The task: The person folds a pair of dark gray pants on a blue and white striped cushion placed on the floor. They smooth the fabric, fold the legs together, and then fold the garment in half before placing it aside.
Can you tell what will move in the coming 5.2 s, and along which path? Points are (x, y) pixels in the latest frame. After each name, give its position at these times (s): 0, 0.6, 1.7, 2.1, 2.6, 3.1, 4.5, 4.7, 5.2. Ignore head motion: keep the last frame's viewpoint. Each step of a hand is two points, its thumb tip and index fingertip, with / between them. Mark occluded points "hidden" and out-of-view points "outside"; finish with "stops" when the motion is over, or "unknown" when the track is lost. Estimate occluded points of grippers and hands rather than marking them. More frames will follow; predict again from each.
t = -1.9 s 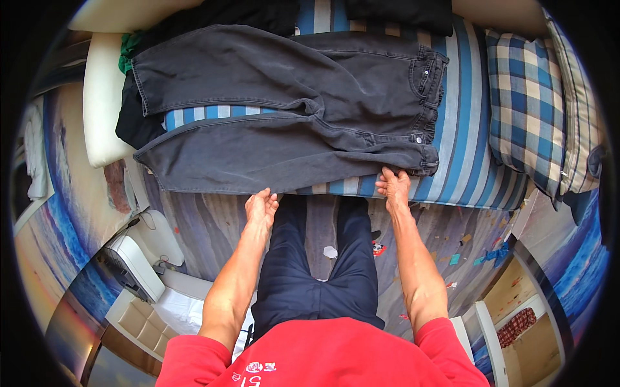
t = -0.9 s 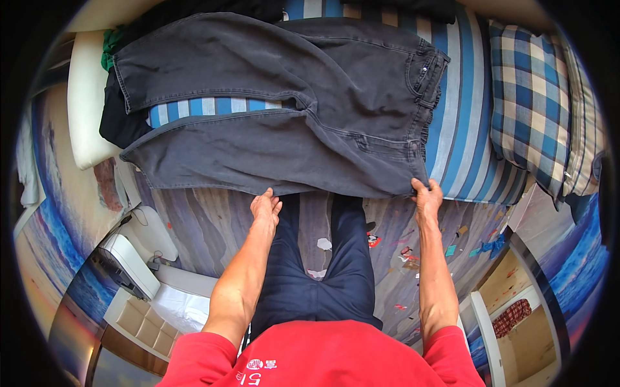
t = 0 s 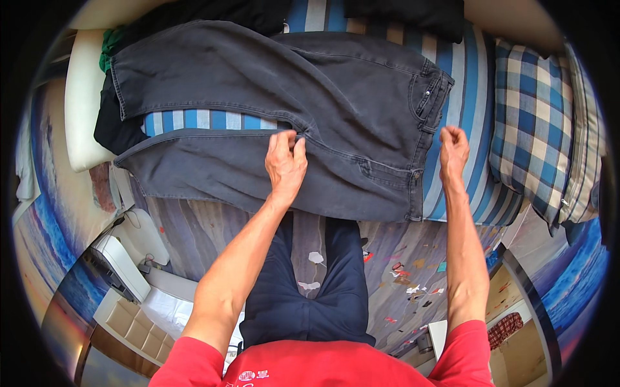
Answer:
dark gray pants: (312, 128) (309, 123) (303, 119) (304, 120) (303, 119) (305, 117) (305, 119) (303, 119) (312, 117)
left hand: (301, 141)/(295, 137) (289, 108)/(278, 104) (306, 134)/(286, 115) (304, 146)/(301, 129) (329, 212)/(336, 178) (327, 205)/(340, 187) (256, 137)/(251, 130) (251, 144)/(242, 134) (240, 152)/(237, 142)
right hand: (442, 129)/(444, 129) (464, 75)/(463, 76) (381, 148)/(382, 127) (386, 185)/(390, 163) (389, 203)/(385, 190) (390, 209)/(386, 192) (418, 158)/(430, 152) (418, 162)/(434, 159) (337, 177)/(338, 161)

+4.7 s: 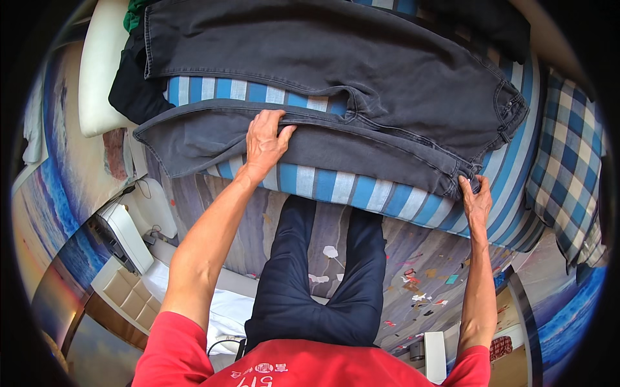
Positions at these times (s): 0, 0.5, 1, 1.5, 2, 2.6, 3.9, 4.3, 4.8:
dark gray pants: (356, 108) (360, 107) (353, 103) (349, 102) (350, 97) (352, 98) (327, 86) (341, 91) (349, 94)
left hand: (291, 125)/(283, 113) (277, 133)/(276, 121) (260, 133)/(256, 129) (236, 165)/(230, 155) (212, 175)/(212, 164) (197, 163)/(205, 153) (159, 163)/(158, 158) (163, 149)/(162, 144) (165, 147)/(163, 144)
right hand: (463, 176)/(477, 175) (384, 177)/(389, 161) (326, 132)/(339, 122) (334, 132)/(344, 124) (329, 140)/(337, 128) (297, 141)/(298, 133) (210, 156)/(214, 156) (228, 145)/(237, 143) (259, 129)/(259, 118)

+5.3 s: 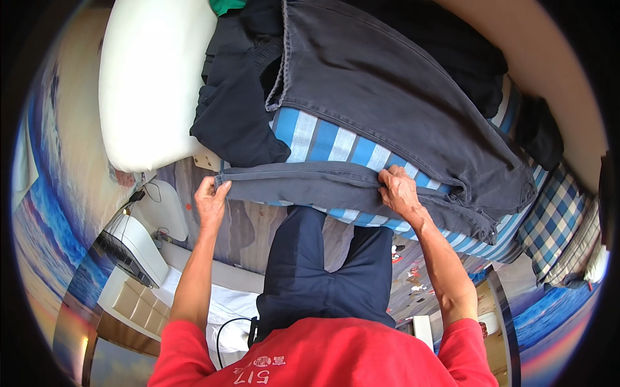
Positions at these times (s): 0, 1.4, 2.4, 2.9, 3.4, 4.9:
dark gray pants: (451, 178) (444, 172) (455, 176) (454, 178) (435, 171) (420, 165)
left hand: (228, 183)/(224, 185) (303, 74)/(310, 55) (265, 24)/(275, 20) (264, 36)/(274, 36) (266, 106)/(272, 102) (294, 105)/(279, 97)
right hand: (383, 192)/(383, 183) (485, 167)/(491, 160) (513, 168)/(516, 164) (513, 183)/(516, 181) (487, 202)/(489, 197) (484, 158)/(489, 150)

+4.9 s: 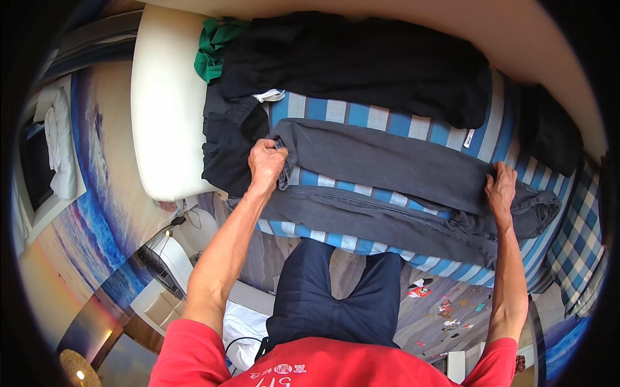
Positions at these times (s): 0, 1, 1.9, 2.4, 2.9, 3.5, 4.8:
dark gray pants: (421, 193) (419, 194) (432, 199) (446, 202) (450, 205) (441, 197) (458, 210)
left hand: (284, 148)/(274, 142) (285, 153)/(283, 140) (261, 129)/(264, 108) (353, 164)/(355, 140) (373, 182)/(373, 158) (395, 200)/(397, 178) (489, 220)/(499, 203)
right hand: (493, 177)/(496, 166) (493, 176)/(496, 166) (491, 174)/(494, 166) (513, 185)/(517, 175) (533, 200)/(539, 205) (520, 220)/(519, 217) (537, 230)/(537, 222)

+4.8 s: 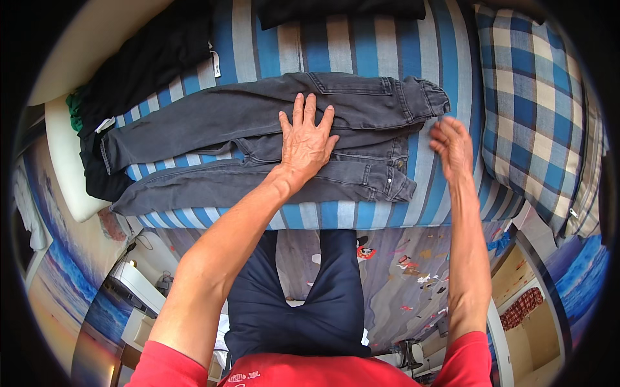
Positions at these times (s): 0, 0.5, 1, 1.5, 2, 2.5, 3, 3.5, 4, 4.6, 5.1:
dark gray pants: (262, 140) (256, 141) (249, 145) (252, 146) (259, 146) (269, 145) (263, 145) (264, 147) (266, 146) (256, 148) (258, 148)
left hand: (332, 137)/(333, 108) (326, 132)/(332, 124) (326, 125)/(328, 124) (312, 148)/(320, 141) (335, 168)/(337, 145) (388, 117)/(399, 103) (389, 92)/(405, 83) (388, 152)/(396, 137) (395, 196)/(404, 162) (395, 179)/(402, 153) (398, 171)/(398, 140)
right hand: (438, 124)/(440, 115) (427, 106)/(429, 98) (436, 123)/(441, 115) (436, 126)/(436, 108) (430, 130)/(432, 110) (410, 125)/(418, 105) (407, 110)/(408, 100) (427, 123)/(427, 107) (407, 121)/(418, 100) (407, 165)/(430, 154) (413, 138)/(423, 134)

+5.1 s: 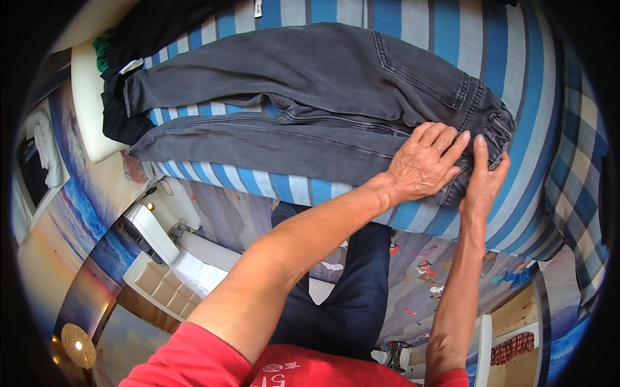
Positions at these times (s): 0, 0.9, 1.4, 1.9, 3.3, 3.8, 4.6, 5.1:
dark gray pants: (295, 106) (306, 107) (353, 116) (293, 101) (273, 96) (284, 93) (342, 107) (342, 107)
left hand: (455, 172)/(465, 136) (482, 192)/(497, 160) (500, 206)/(514, 172) (381, 134)/(373, 90) (163, 72)/(153, 73) (160, 79)/(152, 77) (246, 97)/(233, 68) (284, 145)/(275, 112)
right hand: (481, 139)/(490, 138) (507, 157)/(506, 152) (531, 170)/(535, 171) (452, 127)/(463, 102) (340, 56)/(336, 27) (341, 57)/(337, 27) (321, 59)/(316, 30) (370, 81)/(372, 55)

